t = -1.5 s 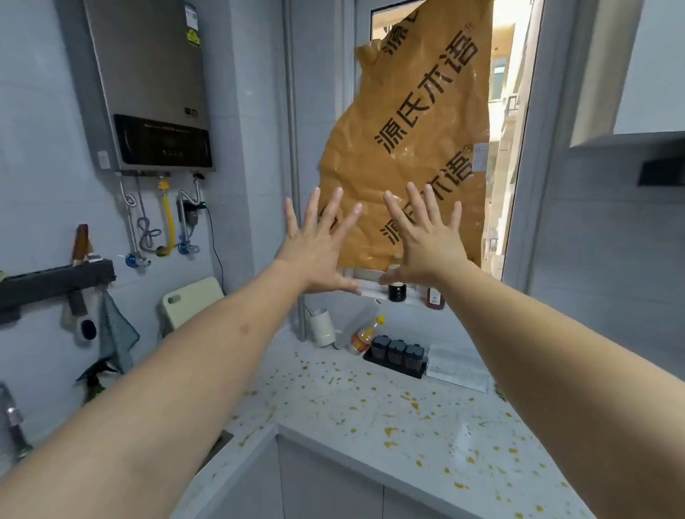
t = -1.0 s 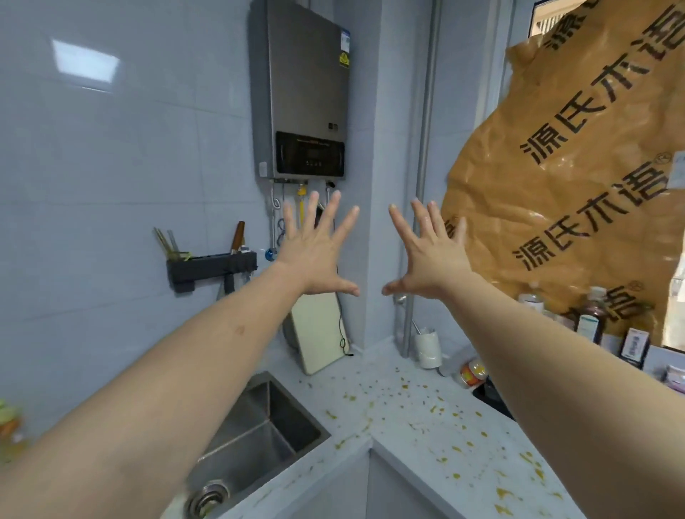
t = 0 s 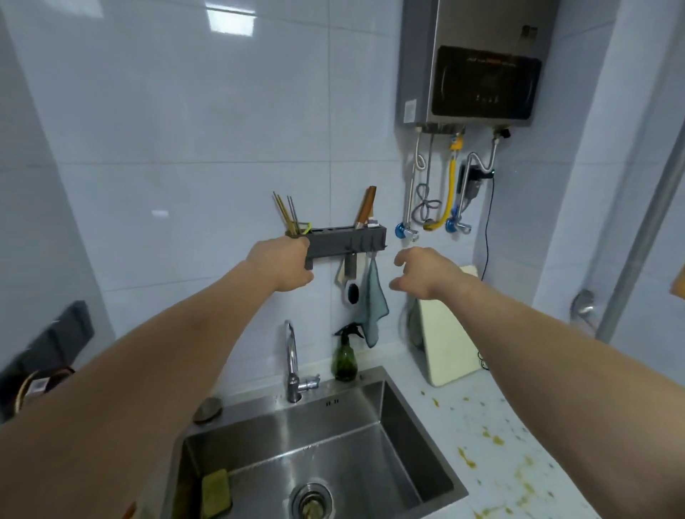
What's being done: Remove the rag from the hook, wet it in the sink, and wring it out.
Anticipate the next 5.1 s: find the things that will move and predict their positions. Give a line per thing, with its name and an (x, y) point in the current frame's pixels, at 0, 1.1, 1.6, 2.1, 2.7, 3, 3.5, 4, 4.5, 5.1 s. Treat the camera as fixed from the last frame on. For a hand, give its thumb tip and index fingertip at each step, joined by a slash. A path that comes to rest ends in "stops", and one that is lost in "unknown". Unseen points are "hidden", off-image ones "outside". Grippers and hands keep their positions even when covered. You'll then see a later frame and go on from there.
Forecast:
blue-green rag: (372, 302) (382, 297) (367, 279) (339, 297) (289, 306) (277, 300) (276, 301) (264, 308) (273, 308) (246, 380)
left hand: (308, 272)/(299, 253) (360, 274)/(342, 252) (362, 289)/(341, 262) (306, 282)/(306, 283) (252, 270)/(255, 287) (241, 283)/(234, 279) (234, 299)/(236, 303) (262, 292)/(264, 295) (266, 316)/(275, 298) (244, 376)/(243, 370)
right hand: (395, 282)/(400, 270) (376, 265)/(378, 268) (351, 227)/(358, 233) (363, 288)/(350, 286) (313, 272)/(314, 253) (314, 279)/(308, 269) (311, 279)/(315, 287) (277, 287)/(268, 291) (275, 317)/(272, 308) (311, 337)/(311, 339)

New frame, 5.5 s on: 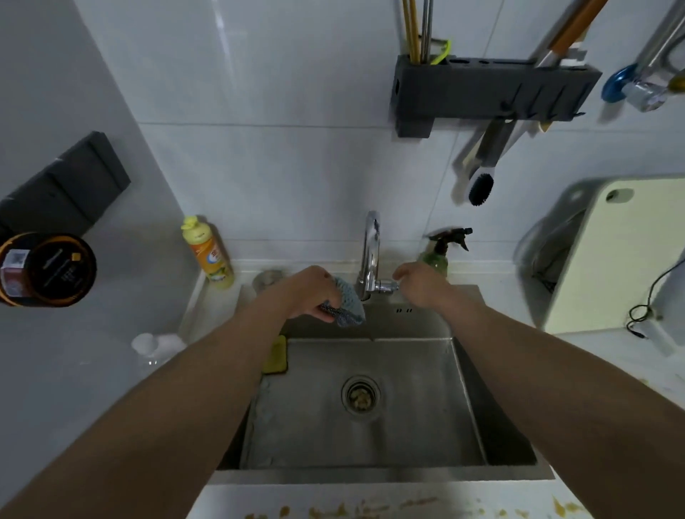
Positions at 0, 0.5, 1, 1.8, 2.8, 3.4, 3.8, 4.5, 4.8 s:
blue-green rag: (346, 303) (363, 322) (372, 335) (352, 340) (351, 326) (379, 326) (373, 339) (392, 319) (397, 319)
left hand: (340, 308)/(338, 292) (356, 323)/(358, 307) (366, 335)/(367, 318) (353, 307)/(361, 299) (349, 298)/(365, 303) unknown
right hand: (404, 283)/(395, 279) (400, 301)/(391, 283) (402, 304)/(397, 290) (355, 291)/(345, 298) (350, 325)/(341, 312) (377, 314)/(373, 308) (404, 286)/(400, 291) (386, 299)/(368, 310) (401, 293)/(375, 299)

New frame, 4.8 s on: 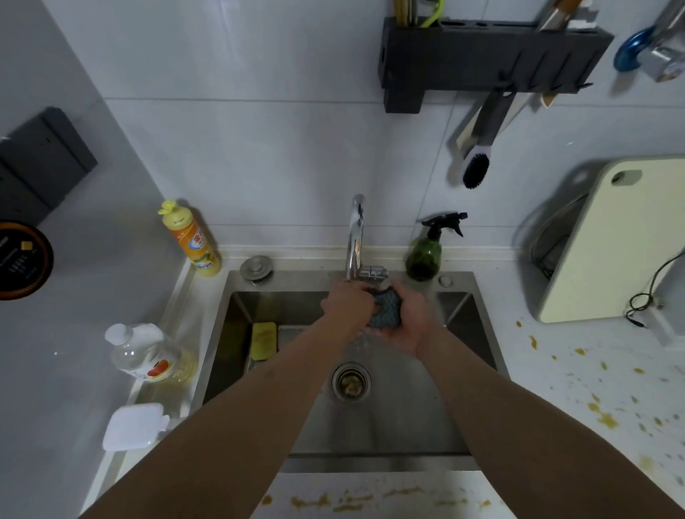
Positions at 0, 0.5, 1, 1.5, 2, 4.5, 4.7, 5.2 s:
blue-green rag: (385, 308) (403, 296) (401, 313) (395, 297) (419, 291) hidden (447, 285) (435, 299)
left hand: (370, 302)/(370, 292) (397, 301)/(396, 296) (403, 311)/(410, 313) (404, 308)/(416, 309) (419, 301)/(423, 295) (477, 253)/(453, 273) (446, 288)/(446, 274) (419, 293)/(428, 293)
right hand: (389, 282)/(363, 288) (384, 289)/(383, 283) (406, 277)/(402, 288) (403, 281)/(394, 295) (413, 270)/(404, 284) (433, 262)/(430, 269) (446, 270)/(434, 270) (451, 278)/(450, 285)

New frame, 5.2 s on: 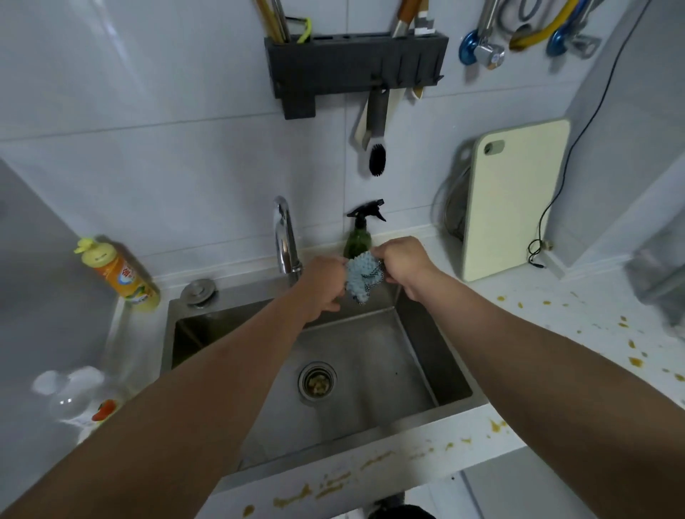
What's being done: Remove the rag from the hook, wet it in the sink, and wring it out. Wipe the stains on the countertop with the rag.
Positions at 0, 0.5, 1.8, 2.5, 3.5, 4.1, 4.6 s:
blue-green rag: (363, 275) (402, 330) hidden hidden hidden hidden hidden
left hand: (347, 272)/(355, 271) (400, 326)/(399, 311) unknown
right hand: (372, 254)/(373, 260) (429, 279)/(422, 303) unknown

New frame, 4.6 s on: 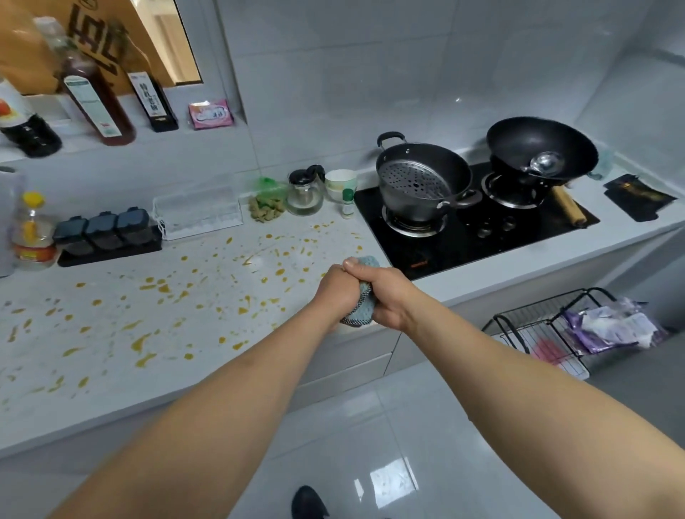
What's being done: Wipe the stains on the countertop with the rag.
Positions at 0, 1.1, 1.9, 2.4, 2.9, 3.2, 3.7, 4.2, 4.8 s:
blue-green rag: (363, 295) (405, 305) (403, 305) (403, 306) (368, 349) (394, 322) (384, 299) (381, 298) (371, 305)
left hand: (359, 261)/(364, 277) (323, 327)/(322, 336) (316, 349)/(301, 346) (324, 355)/(306, 355) (322, 355)/(307, 354) (322, 351)/(305, 349) (325, 358)/(311, 356) (322, 357)/(306, 350) (319, 363)/(301, 340)
right hand: (344, 269)/(339, 274) (414, 316)/(409, 310) (417, 323)/(407, 311) (416, 324)/(407, 311) (371, 336)/(374, 334) (399, 298)/(399, 307) (382, 311)/(384, 301) (388, 313)/(385, 302) (374, 328)/(373, 307)

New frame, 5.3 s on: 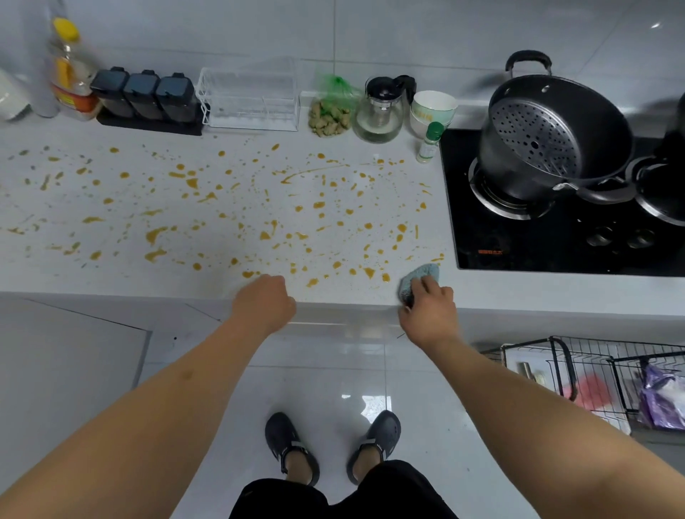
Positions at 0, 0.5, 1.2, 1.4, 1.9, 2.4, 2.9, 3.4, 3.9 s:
blue-green rag: (416, 281) (413, 275) (401, 270) (368, 271) (435, 271) (443, 281) (440, 254) (427, 266) (417, 269)
left hand: (285, 295)/(278, 286) (271, 313)/(276, 285) (275, 312)/(275, 287) (276, 311)/(274, 289) (285, 317)/(275, 317) (289, 310)/(283, 311) (287, 312)/(282, 315) (289, 308)/(283, 313) (285, 315)/(275, 309)
right hand: (404, 309)/(414, 291) (418, 301)/(408, 275) (406, 285)/(397, 265) (367, 300)/(358, 272) (423, 299)/(425, 265) (453, 313)/(432, 281) (432, 274)/(436, 254) (429, 288)/(422, 264) (430, 297)/(410, 275)

